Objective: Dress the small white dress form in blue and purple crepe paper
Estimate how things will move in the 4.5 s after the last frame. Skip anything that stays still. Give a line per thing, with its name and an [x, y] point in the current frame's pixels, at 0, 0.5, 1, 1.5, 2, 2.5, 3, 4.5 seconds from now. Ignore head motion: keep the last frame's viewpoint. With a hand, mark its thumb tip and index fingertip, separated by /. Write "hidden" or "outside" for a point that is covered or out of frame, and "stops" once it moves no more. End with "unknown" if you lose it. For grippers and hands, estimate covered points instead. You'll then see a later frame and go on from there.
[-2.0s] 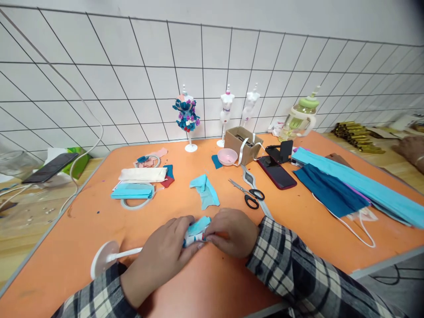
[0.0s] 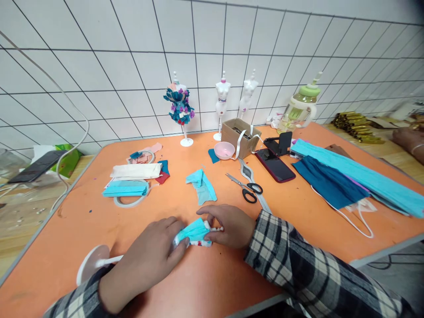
small white dress form with pleated blue paper bodice: [185, 236] [171, 220] [179, 224] [187, 228] [185, 230] [194, 232] [190, 238] [174, 228]
left hand: [185, 237]/[186, 233] [165, 223]/[170, 209] [178, 227]/[181, 216] [183, 232]/[189, 223] [183, 233]/[188, 226] [190, 237]/[196, 224] [186, 238]/[193, 231] [172, 231]/[180, 213]
right hand: [204, 238]/[197, 214] [216, 222]/[213, 203] [206, 232]/[203, 203] [209, 226]/[207, 213] [204, 228]/[200, 224] [209, 222]/[205, 222] [211, 207]/[209, 207] [200, 218]/[199, 234]

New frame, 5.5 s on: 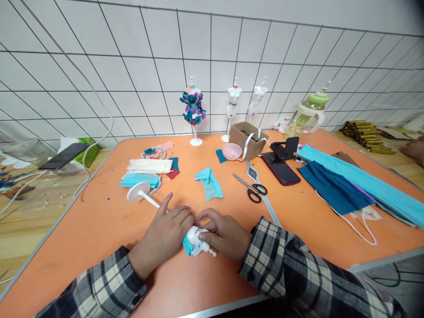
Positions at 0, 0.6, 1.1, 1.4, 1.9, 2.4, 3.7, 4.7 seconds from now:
small white dress form with pleated blue paper bodice: [190, 238] [191, 212] [185, 212] [185, 212] [184, 210] [184, 212] [192, 216] [182, 223]
left hand: [188, 220]/[192, 225] [185, 216]/[189, 191] [178, 217]/[183, 205] [175, 216]/[183, 203] [178, 215]/[179, 206] [176, 217]/[180, 210] [187, 218]/[192, 204] [177, 214]/[176, 203]
right hand: [200, 235]/[195, 226] [213, 213]/[202, 204] [222, 209]/[214, 200] [223, 217]/[211, 193] [219, 205]/[217, 199] [222, 204]/[219, 206] [218, 209]/[214, 210] [218, 209]/[213, 204]

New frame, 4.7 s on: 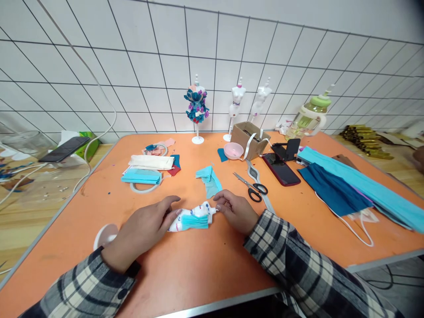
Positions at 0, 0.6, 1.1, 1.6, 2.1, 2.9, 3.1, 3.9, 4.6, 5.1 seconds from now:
small white dress form with pleated blue paper bodice: [184, 219] [187, 219] [185, 211] [183, 213] [180, 207] [163, 193] stops
light blue crepe paper strip: [210, 180] [210, 180] [210, 180] [210, 180] [210, 183] [210, 210] [215, 217] [201, 253] [201, 223] [198, 216]
left hand: [178, 211]/[177, 200] [186, 229]/[189, 209] [175, 216]/[179, 197] [181, 226]/[180, 207] [177, 216]/[179, 202] [216, 230]/[216, 202] [226, 225]/[217, 229] [209, 217]/[207, 206] [203, 242]/[215, 224] [192, 255]/[195, 247]
right hand: [219, 207]/[214, 201] [219, 210]/[214, 208] [217, 208]/[213, 203] [216, 210]/[213, 206] [215, 175]/[205, 173] [216, 203]/[221, 195] [218, 198]/[217, 188] [210, 214]/[208, 198] [216, 192]/[218, 181] [204, 255]/[208, 246]

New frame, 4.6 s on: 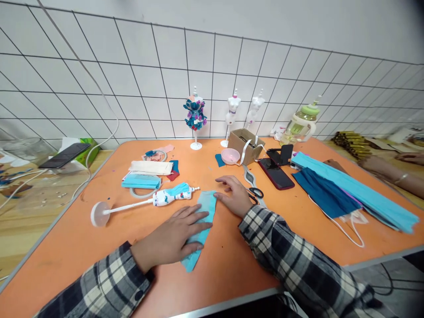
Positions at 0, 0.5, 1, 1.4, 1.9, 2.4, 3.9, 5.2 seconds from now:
light blue crepe paper strip: [200, 227] [197, 221] [196, 217] [196, 212] [197, 213] [197, 210] [198, 214] [189, 232]
left hand: [202, 247]/[213, 228] [190, 259]/[194, 251] [194, 254]/[195, 250] [190, 235]/[192, 241] [192, 237]/[191, 240] [198, 246]/[202, 241] [188, 227]/[193, 224] [184, 220]/[186, 221]
right hand: [214, 197]/[216, 187] [202, 259]/[206, 250] [208, 248]/[206, 247] [204, 247]/[204, 239] [208, 237]/[206, 240] [207, 234]/[207, 233] [201, 233]/[203, 213] [190, 223]/[187, 215]

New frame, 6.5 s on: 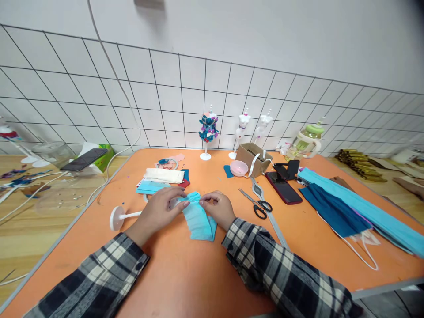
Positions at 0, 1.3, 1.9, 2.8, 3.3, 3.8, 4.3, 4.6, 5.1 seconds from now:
small white dress form with pleated blue paper bodice: [176, 203] [180, 207] [181, 215] [186, 213] [184, 212] [183, 213] [183, 213] [184, 213] [187, 212]
left hand: [189, 198]/[188, 196] [186, 211]/[190, 204] [188, 216]/[192, 205] [183, 214]/[190, 211] [188, 211]/[189, 210] [190, 211]/[189, 212] [190, 211]/[190, 209] [191, 213]/[190, 210] [187, 224]/[195, 214]
right hand: [201, 201]/[200, 201] [201, 199]/[199, 199] [207, 210]/[198, 208] [206, 211]/[199, 211] [202, 213]/[199, 210] [200, 210]/[200, 207] [205, 211]/[199, 209] stops

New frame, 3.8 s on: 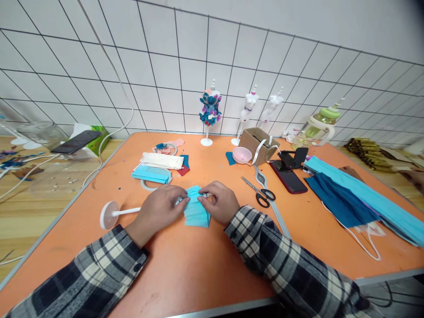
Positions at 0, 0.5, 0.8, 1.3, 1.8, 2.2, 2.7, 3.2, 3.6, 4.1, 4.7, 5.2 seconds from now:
small white dress form with pleated blue paper bodice: [180, 201] [181, 200] [182, 200] [185, 199] [176, 209] [176, 210] [178, 210] [176, 211] [176, 213] [179, 212] stops
light blue crepe paper strip: [196, 212] [195, 213] [195, 212] [196, 212] [195, 214] [195, 216] [194, 216] [193, 216] [192, 216] [191, 220] stops
left hand: [188, 198]/[187, 200] [188, 199]/[188, 196] [189, 200]/[188, 198] [185, 211]/[193, 202] [176, 213]/[189, 201] [178, 211]/[189, 201] [177, 210]/[184, 208] [178, 212]/[186, 209] [180, 211]/[186, 209] [176, 221]/[186, 215] stops
right hand: [199, 198]/[198, 195] [203, 199]/[197, 197] [201, 200]/[197, 201] [203, 199]/[197, 199] [206, 206]/[197, 203] [205, 206]/[197, 203] [204, 209]/[198, 205] [202, 210]/[195, 208] [201, 210]/[195, 209] [204, 217]/[196, 213] [197, 210]/[198, 212] [201, 212]/[203, 211]

